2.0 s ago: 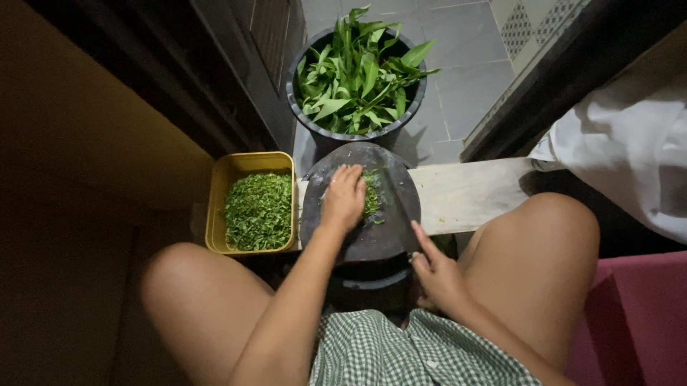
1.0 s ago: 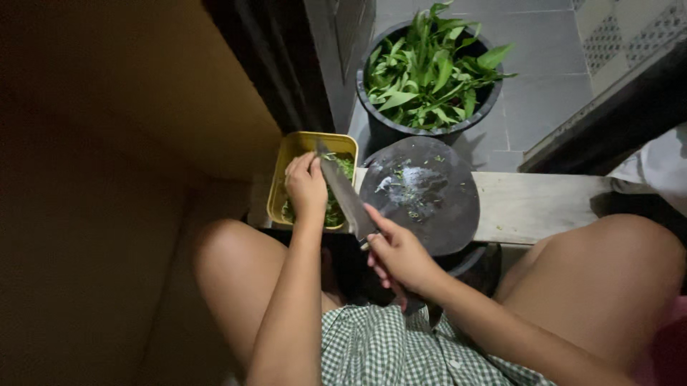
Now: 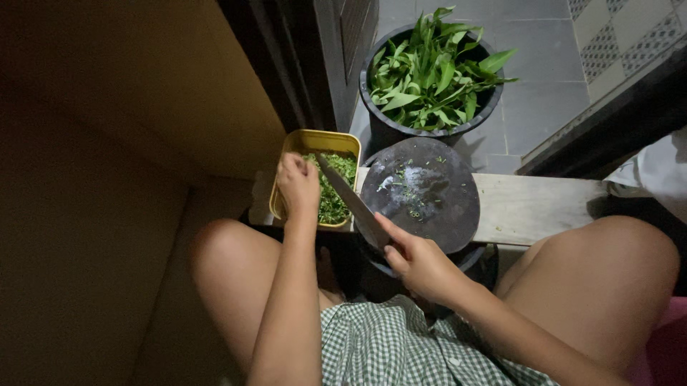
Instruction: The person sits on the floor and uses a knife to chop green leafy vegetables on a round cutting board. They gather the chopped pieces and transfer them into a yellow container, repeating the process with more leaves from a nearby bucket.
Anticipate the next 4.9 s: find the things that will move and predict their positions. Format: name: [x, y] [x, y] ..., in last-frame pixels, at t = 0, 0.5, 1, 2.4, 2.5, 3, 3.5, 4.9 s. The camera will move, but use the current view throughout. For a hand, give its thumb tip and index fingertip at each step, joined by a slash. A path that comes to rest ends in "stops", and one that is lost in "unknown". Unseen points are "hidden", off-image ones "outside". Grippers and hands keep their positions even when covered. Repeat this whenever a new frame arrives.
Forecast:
kitchen knife with red and black handle: [369, 225] [415, 215] [470, 228] [412, 236] [391, 227] [383, 211] [448, 188] [458, 199]
left hand: [308, 161]/[301, 165] [315, 160]/[313, 161] [409, 174]/[403, 154] [361, 182]/[371, 167] [336, 172]/[347, 155] [315, 176]/[313, 164] [341, 165]/[333, 149] [400, 108]/[390, 110]
right hand: [389, 254]/[379, 214] [429, 246]/[425, 207] [479, 254]/[482, 233] [427, 263]/[422, 236] [408, 252]/[399, 225] [397, 235]/[389, 208] [465, 199]/[451, 174] [469, 208]/[462, 185]

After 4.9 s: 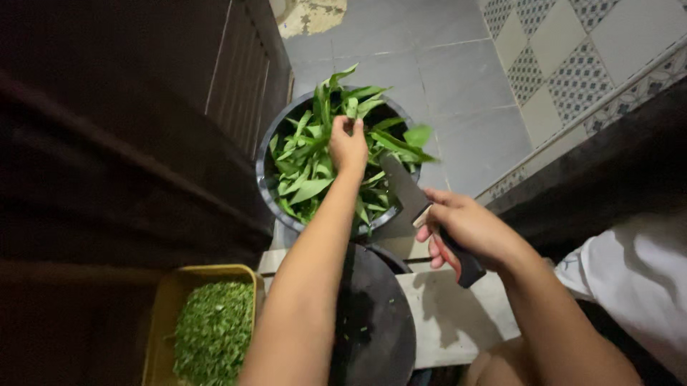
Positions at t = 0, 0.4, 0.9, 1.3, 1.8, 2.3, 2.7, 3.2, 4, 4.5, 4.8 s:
kitchen knife with red and black handle: [420, 209] [424, 185] [450, 191] [449, 221] [438, 233] [431, 241] [427, 248] [419, 242] [422, 243] [433, 253] [424, 243]
long leafy green stalk: [354, 120] [340, 117] [321, 160] [307, 193] [306, 189] [306, 202] [306, 213] stops
left hand: [360, 117]/[351, 120] [318, 111]/[316, 111] [259, 180]/[268, 184] [253, 193]/[258, 196] [350, 174]/[355, 166] [383, 197]/[385, 193] [382, 203]/[389, 195] stops
right hand: [429, 218]/[424, 193] [437, 197]/[430, 170] [461, 196]/[449, 167] [465, 241]/[455, 208] [450, 271]/[451, 235] [446, 290]/[445, 248] [463, 315]/[444, 264] [440, 290]/[434, 246] [447, 295]/[439, 249] [464, 309]/[449, 258] [455, 299]/[443, 253]

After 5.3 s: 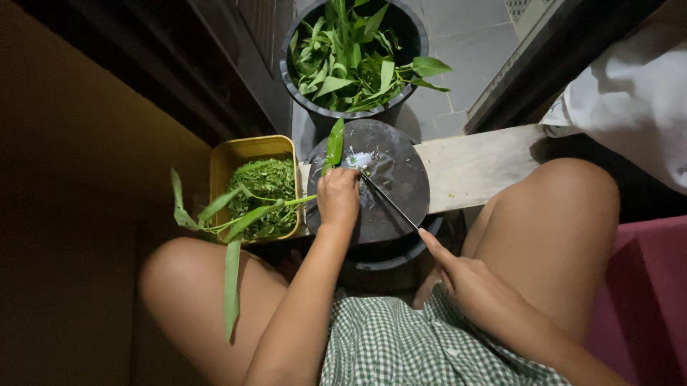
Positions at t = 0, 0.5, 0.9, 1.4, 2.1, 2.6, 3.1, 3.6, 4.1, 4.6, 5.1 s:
kitchen knife with red and black handle: [408, 220] [416, 230] [406, 218] [411, 220] [392, 217] [405, 223] [407, 227] [395, 217] [417, 232] [418, 207] [395, 202]
left hand: [357, 182]/[357, 174] [356, 178]/[354, 174] [356, 182]/[355, 175] [354, 180]/[354, 177] [355, 181]/[355, 176] [354, 180]/[354, 176] [355, 180]/[351, 177] [353, 180]/[351, 176] [353, 182]/[349, 177] [344, 167]/[338, 162] [349, 167]/[348, 163]
right hand: [441, 270]/[422, 221] [456, 286]/[438, 236] [440, 270]/[419, 218] [437, 257]/[425, 217] [419, 261]/[408, 220] [439, 272]/[419, 225] [446, 277]/[421, 229] [428, 262]/[412, 220] [438, 263]/[429, 226] [435, 238]/[432, 212] [424, 246]/[409, 204]

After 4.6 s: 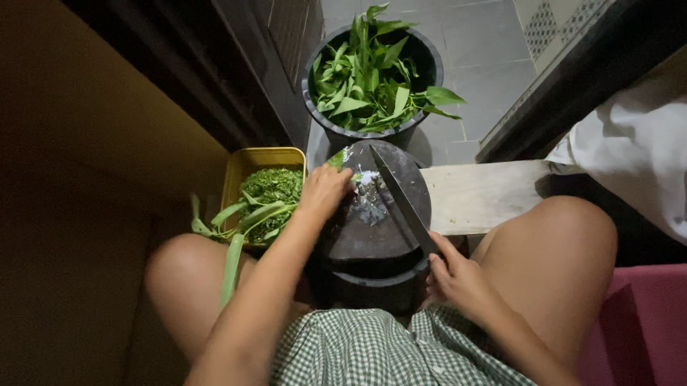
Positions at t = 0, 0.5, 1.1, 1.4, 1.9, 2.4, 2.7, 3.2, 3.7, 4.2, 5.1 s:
kitchen knife with red and black handle: [419, 228] [397, 221] [387, 213] [401, 222] [388, 214] [395, 217] [403, 222] [394, 219] [398, 223] [407, 227] [412, 231]
left hand: [351, 184]/[346, 178] [356, 184]/[356, 180] [351, 188]/[359, 178] [353, 187]/[357, 180] [351, 187]/[356, 179] [350, 184]/[356, 179] [350, 186]/[358, 181] [350, 186]/[354, 183] [350, 189]/[356, 186] [354, 188]/[353, 184] [362, 185]/[360, 182]
right hand: [433, 260]/[432, 235] [421, 267]/[409, 224] [427, 262]/[400, 215] [430, 273]/[415, 226] [421, 301]/[400, 221] [422, 256]/[404, 213] [438, 279]/[421, 230] [431, 268]/[406, 220] [441, 284]/[410, 228] [438, 275]/[423, 228] [446, 277]/[425, 230]

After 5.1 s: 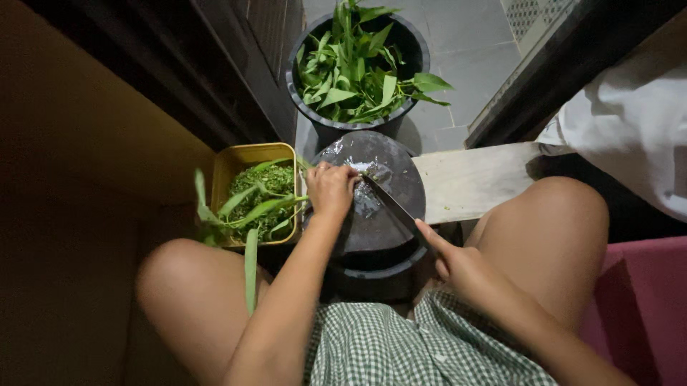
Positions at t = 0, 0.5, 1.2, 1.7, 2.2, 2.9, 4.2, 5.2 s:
kitchen knife with red and black handle: [409, 222] [394, 216] [398, 218] [405, 225] [386, 215] [390, 218] [398, 219] [386, 213]
right hand: [444, 265]/[422, 220] [427, 259]/[406, 215] [429, 264]/[412, 217] [442, 277]/[421, 229] [431, 265]/[402, 216] [434, 270]/[404, 222] [433, 272]/[413, 224] [430, 261]/[399, 214]

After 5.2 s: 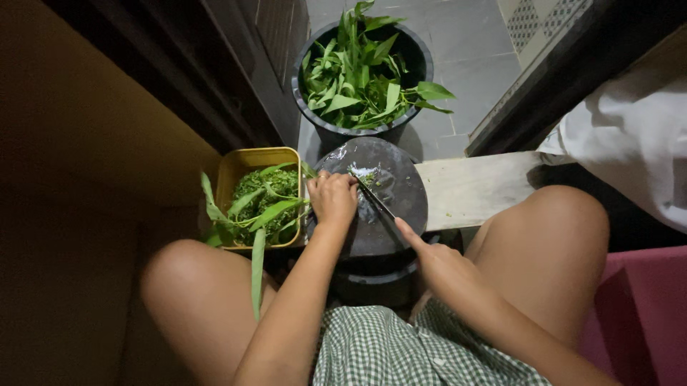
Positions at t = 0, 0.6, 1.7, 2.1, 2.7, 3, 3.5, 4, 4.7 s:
kitchen knife with red and black handle: [391, 217] [399, 221] [386, 217] [399, 225] [401, 229] [393, 224] [402, 228] [386, 218] [402, 226]
right hand: [433, 265]/[404, 217] [438, 274]/[413, 222] [430, 261]/[399, 215] [445, 282]/[415, 230] [440, 282]/[418, 235] [435, 273]/[408, 228] [439, 275]/[418, 229] [432, 264]/[402, 219] [444, 279]/[417, 231]

